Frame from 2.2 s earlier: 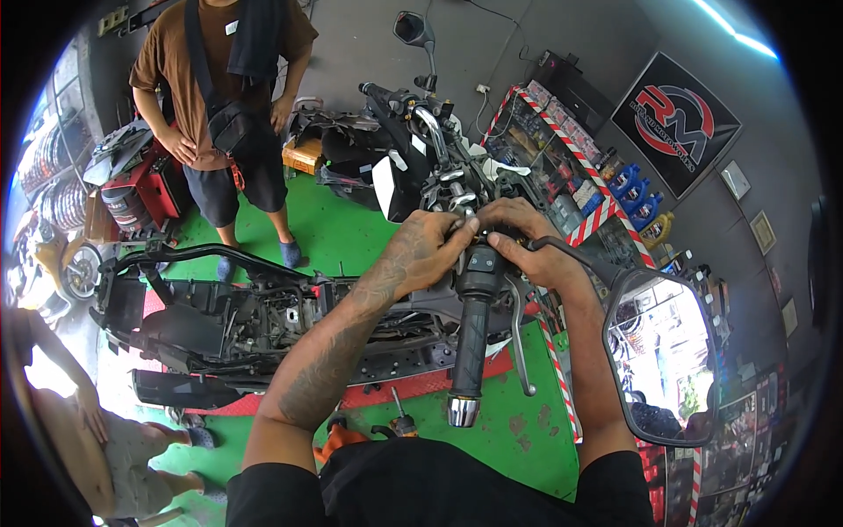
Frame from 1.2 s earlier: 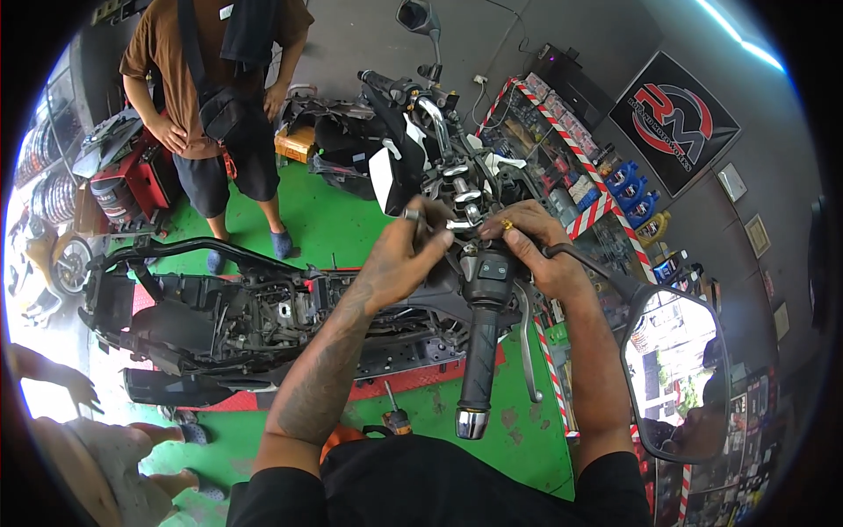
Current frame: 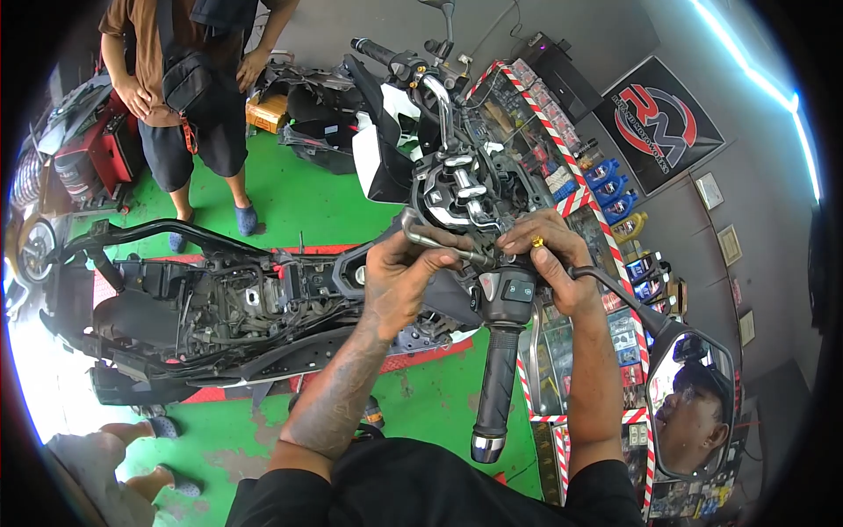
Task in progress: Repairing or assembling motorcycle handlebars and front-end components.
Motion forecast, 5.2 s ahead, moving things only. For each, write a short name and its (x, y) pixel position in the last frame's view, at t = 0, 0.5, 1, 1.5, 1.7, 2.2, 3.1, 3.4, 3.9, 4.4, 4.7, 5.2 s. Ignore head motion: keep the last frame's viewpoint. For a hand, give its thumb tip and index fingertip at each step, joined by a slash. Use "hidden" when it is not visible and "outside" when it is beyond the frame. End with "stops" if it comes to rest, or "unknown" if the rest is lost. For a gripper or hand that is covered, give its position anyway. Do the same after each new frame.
L-shaped metal socket wrench: (437, 246) (436, 250) (430, 247) (429, 256) (436, 268) (426, 264) (431, 250) (431, 246) (415, 253) (404, 247) (414, 227) (429, 243)
left hand: (455, 257)/(457, 245) (461, 260)/(460, 243) (474, 260)/(468, 246) (473, 267)/(463, 251) (476, 279)/(473, 246) (464, 273)/(464, 260) (463, 261)/(463, 251) (463, 254)/(459, 247) (442, 245)/(437, 240) (430, 246)/(450, 231) (418, 235)/(424, 206) (406, 233)/(403, 226)

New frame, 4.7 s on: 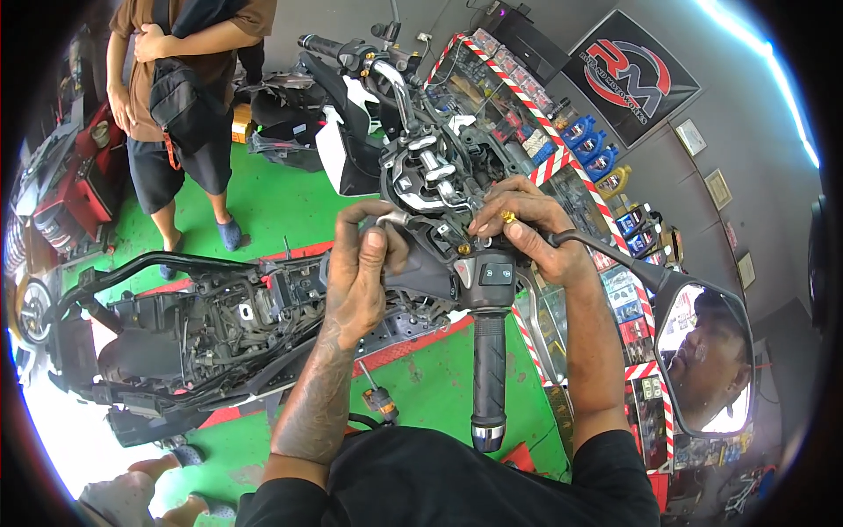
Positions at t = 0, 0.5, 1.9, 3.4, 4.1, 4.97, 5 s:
L-shaped metal socket wrench: (383, 221) (401, 236) (412, 251) (414, 260) (402, 253) (396, 230) (396, 230)
gold bolt: (508, 217) (519, 218) (514, 219) (508, 217) (505, 217) (488, 210) (487, 209)
left hand: (387, 230)/(392, 197) (375, 230)/(372, 223) (427, 252)/(421, 240) (427, 259)/(424, 235) (432, 259)/(433, 238) (405, 238)/(406, 236) (405, 237)/(406, 235)

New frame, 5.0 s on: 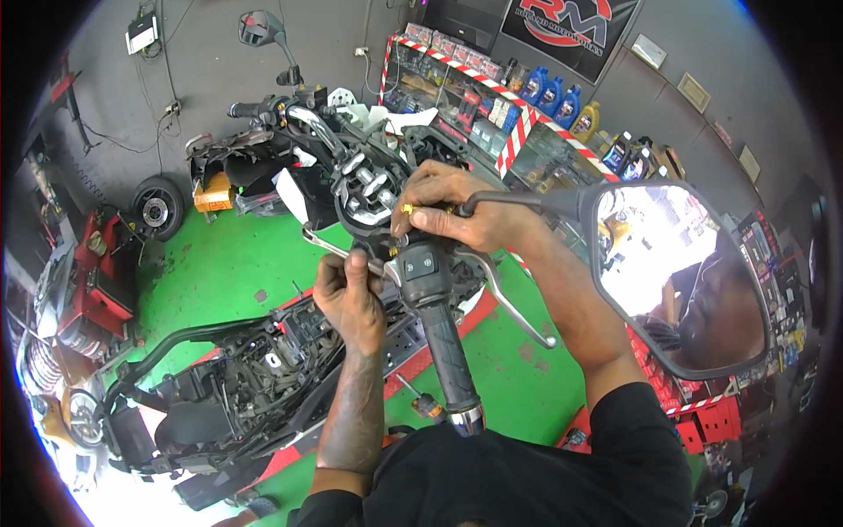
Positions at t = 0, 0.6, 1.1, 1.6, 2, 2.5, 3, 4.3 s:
L-shaped metal socket wrench: (342, 254) (342, 271) (345, 269) (337, 268) (345, 272) (340, 268) (336, 270) (316, 252)
gold bolt: hidden hidden hidden hidden hidden hidden (401, 251) (363, 237)
left hand: (351, 257)/(354, 255) (362, 267)/(364, 255) (365, 260)/(336, 243) (346, 264)/(346, 258) (356, 268)/(337, 248) (364, 251)/(357, 248) (359, 248)/(368, 259) (351, 247)/(365, 251)

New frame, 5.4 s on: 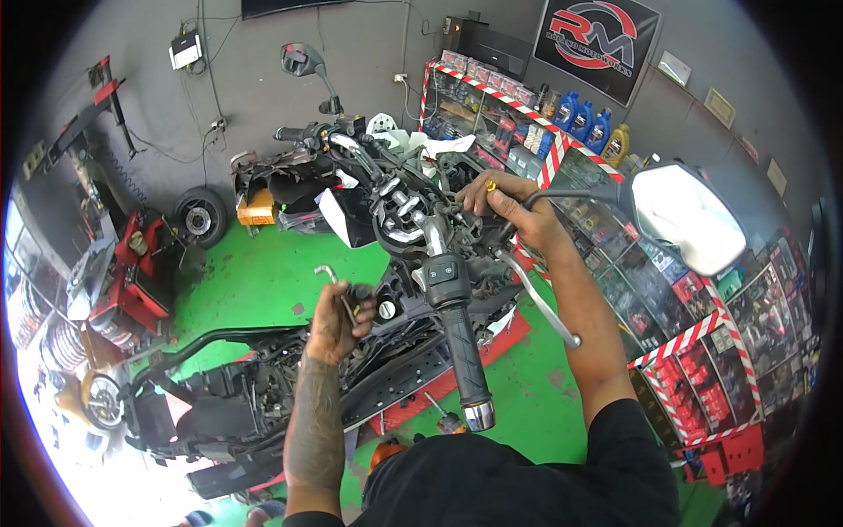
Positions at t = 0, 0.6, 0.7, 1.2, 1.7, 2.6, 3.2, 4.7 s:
L-shaped metal socket wrench: (341, 292) (336, 309) (338, 293) (480, 223) (234, 276) (548, 409) hidden hidden
brake master cylinder with lever and mirror: (539, 196) (542, 242) (540, 251) (542, 265) (532, 256) (515, 277) stops
gold bolt: (490, 186) (490, 228) (486, 235) (490, 235) hidden hidden hidden hidden
left hand: (343, 281)/(370, 292) (365, 300)/(375, 305) (371, 280)/(379, 286) (493, 245)/(474, 223) (284, 281)/(290, 275) (557, 415)/(557, 405) (446, 456)/(440, 460) (481, 457)/(472, 457)
right hand: (489, 197)/(482, 218) (490, 237)/(487, 249) (490, 246)/(487, 258) (484, 251)/(476, 240) (490, 284)/(499, 233) (537, 404)/(529, 408) (520, 353)/(516, 353) (509, 343)/(505, 342)

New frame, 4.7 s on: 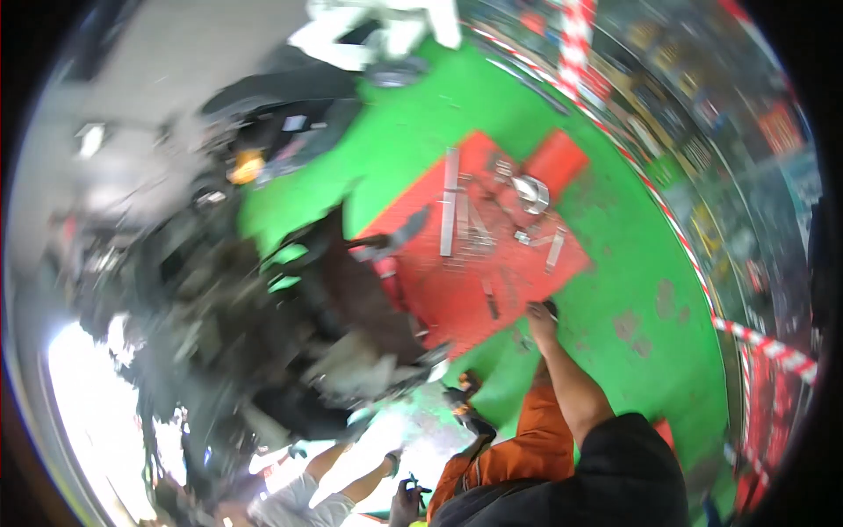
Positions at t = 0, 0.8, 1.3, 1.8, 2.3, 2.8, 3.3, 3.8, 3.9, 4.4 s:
L-shaped metal socket wrench: hidden hidden hidden (172, 450) (188, 449) (184, 445) (187, 444) (183, 439) (182, 438) (177, 433)
brake master cylinder with lever and mirror: outside outside outside (155, 521) stops
left hand: (425, 484)/(421, 478) (232, 466)/(239, 456) (196, 443)/(209, 438) (180, 477)/(174, 455) (188, 465)/(189, 457) (190, 460)/(189, 452) (196, 453)/(183, 441) (196, 460)/(187, 453) (198, 460)/(187, 454) (194, 457)/(184, 441)
right hand: (543, 307)/(541, 301) (246, 483)/(239, 471) (248, 505)/(213, 470) (209, 498)/(177, 469) (205, 495)/(171, 469) (204, 490)/(167, 467) (199, 499)/(170, 469) stops

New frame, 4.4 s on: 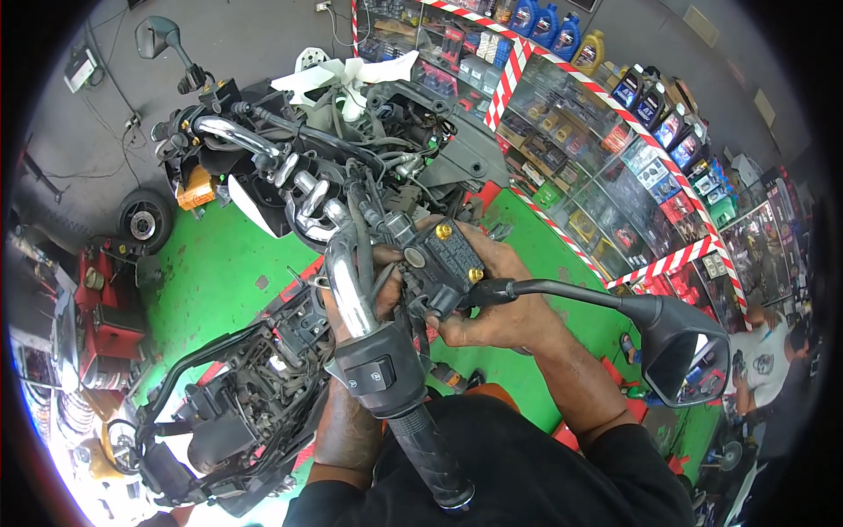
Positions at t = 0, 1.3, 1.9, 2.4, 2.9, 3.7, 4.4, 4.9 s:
L-shaped metal socket wrench: (321, 282) hidden (327, 297) (323, 294) (272, 343) hidden hidden (209, 231)
brake master cylinder with lever and mirror: (497, 291) (494, 298) (490, 299) (498, 293) (537, 177) (500, 254) (533, 220) (534, 190)
left hand: (400, 273)/(388, 248) (384, 269)/(371, 247) (402, 265)/(386, 252) (378, 261)/(371, 259) (294, 316)/(298, 313) (309, 300)/(337, 276) (322, 311)/(332, 308) (292, 217)/(284, 213)
right hand: (443, 324)/(424, 235) (432, 324)/(422, 238) (430, 322)/(424, 226) (435, 322)/(428, 227) (474, 229)/(460, 155) (450, 300)/(440, 204) (495, 273)/(457, 193) (500, 233)/(472, 161)

